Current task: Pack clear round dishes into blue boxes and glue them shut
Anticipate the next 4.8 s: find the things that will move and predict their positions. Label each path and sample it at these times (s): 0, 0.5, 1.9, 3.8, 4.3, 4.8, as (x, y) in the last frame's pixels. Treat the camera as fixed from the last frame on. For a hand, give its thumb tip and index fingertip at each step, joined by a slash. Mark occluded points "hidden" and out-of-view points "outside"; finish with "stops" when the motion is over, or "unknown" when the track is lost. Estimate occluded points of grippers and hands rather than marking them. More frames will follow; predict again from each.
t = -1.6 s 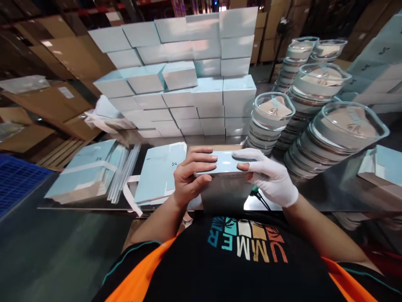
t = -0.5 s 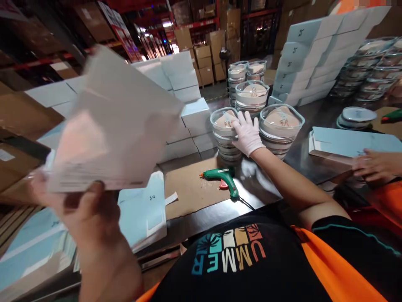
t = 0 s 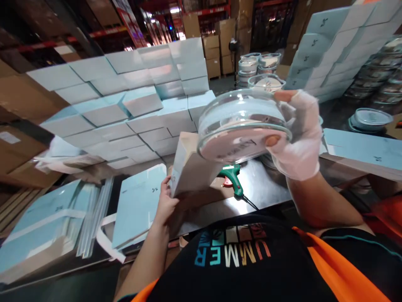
light blue cardboard box: (192, 168) (197, 185) (207, 191) (196, 187) stops
green hot glue gun: (231, 175) (231, 175) (231, 175) (221, 187) (238, 160) (232, 179)
clear round dish: (244, 128) hidden (206, 191) hidden hidden hidden
left hand: (188, 195)/(171, 176) (193, 210)/(183, 188) (202, 217)/(194, 203) (193, 191)/(183, 182) (191, 191)/(182, 181) (181, 192)/(178, 181)

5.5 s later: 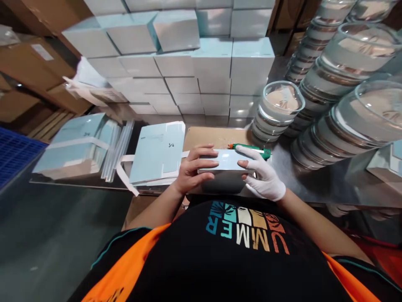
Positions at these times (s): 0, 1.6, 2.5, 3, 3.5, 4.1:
light blue cardboard box: (225, 166) (227, 19) (216, 29) stops
light blue cardboard box: (158, 152) (158, 152) (158, 152) (149, 141) (229, 152) (245, 153)
left hand: (214, 176)/(214, 166) (213, 21)/(219, 33) (188, 119)/(171, 104) (138, 138)/(124, 134) (204, 156)/(204, 150) (227, 178)/(209, 147)
right hand: (241, 176)/(237, 166) (256, 167)/(251, 161) (247, 172)/(241, 175) (237, 177)/(232, 179) (251, 159)/(246, 133) (272, 172)/(248, 144)

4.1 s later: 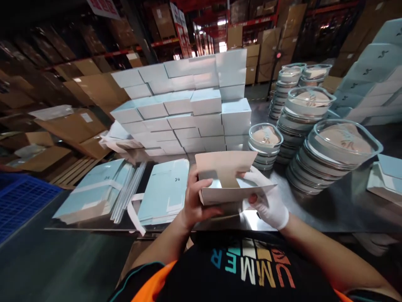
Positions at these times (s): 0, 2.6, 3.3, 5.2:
light blue cardboard box: (227, 185) (211, 196) (222, 198) (247, 144)
green hot glue gun: hidden (252, 186) (259, 203) (259, 203)
clear round dish: (266, 137) (266, 137) (266, 137) (303, 126)
left hand: (221, 208)/(205, 181) (197, 189)/(191, 175) (212, 194)/(199, 176) (234, 180)/(233, 166)
right hand: (248, 198)/(234, 176) (249, 177)/(255, 190) (240, 196)/(239, 174) (323, 135)/(318, 143)

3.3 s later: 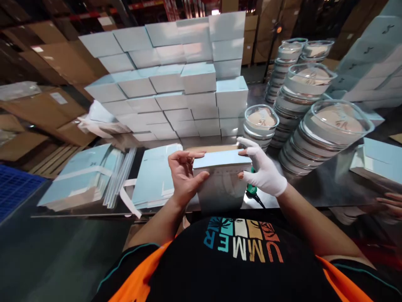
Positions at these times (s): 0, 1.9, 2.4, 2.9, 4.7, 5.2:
light blue cardboard box: (220, 176) (235, 124) (230, 184) (221, 180) (206, 175) (210, 174)
green hot glue gun: (251, 190) (251, 190) (251, 190) (251, 190) (257, 156) (257, 155)
clear round dish: (261, 119) (306, 103) (249, 177) (224, 181) hidden hidden
left hand: (209, 174)/(195, 157) (230, 162)/(229, 149) (214, 197)/(207, 177) (210, 198)/(203, 176) (196, 176)/(189, 167) (206, 179)/(198, 167)
right hand: (237, 176)/(236, 155) (324, 112)/(317, 122) (262, 172)/(258, 165) (250, 188)/(243, 166) (248, 176)/(252, 162) unknown

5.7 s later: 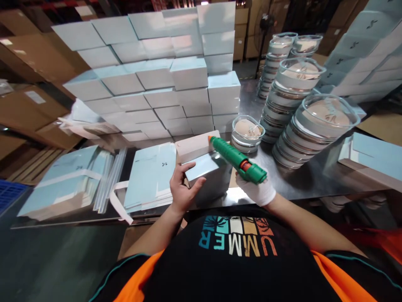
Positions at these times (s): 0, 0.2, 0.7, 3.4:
light blue cardboard box: (204, 170) (204, 171) (205, 172) (229, 59)
green hot glue gun: (251, 150) (251, 149) (242, 169) (239, 165)
left hand: (203, 176)/(194, 165) (197, 172)/(189, 163) (195, 170)/(190, 161) (150, 176)/(137, 179)

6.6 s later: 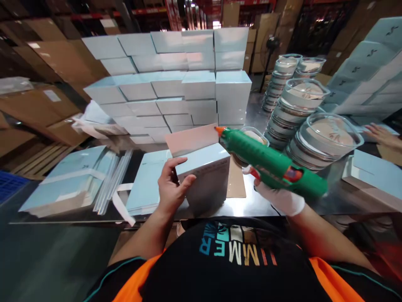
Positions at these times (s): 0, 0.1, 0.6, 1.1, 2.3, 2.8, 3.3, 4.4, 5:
light blue cardboard box: (202, 172) (203, 172) (203, 172) (205, 176) (211, 180) (154, 82) (235, 134) (218, 180) (209, 183)
green hot glue gun: hidden hidden (245, 158) (244, 173) (247, 179) (247, 179) (247, 179) hidden hidden
clear round dish: (254, 136) (254, 136) (254, 136) (254, 136) (254, 136) (253, 143) (300, 128) (218, 174) hidden
left hand: (195, 174)/(184, 160) (199, 175)/(189, 161) (202, 177)/(190, 164) (190, 176)/(184, 163) (210, 191)/(201, 178) (169, 151)/(162, 139) (221, 167)/(213, 148) (201, 196)/(195, 175) (205, 200)/(200, 184)

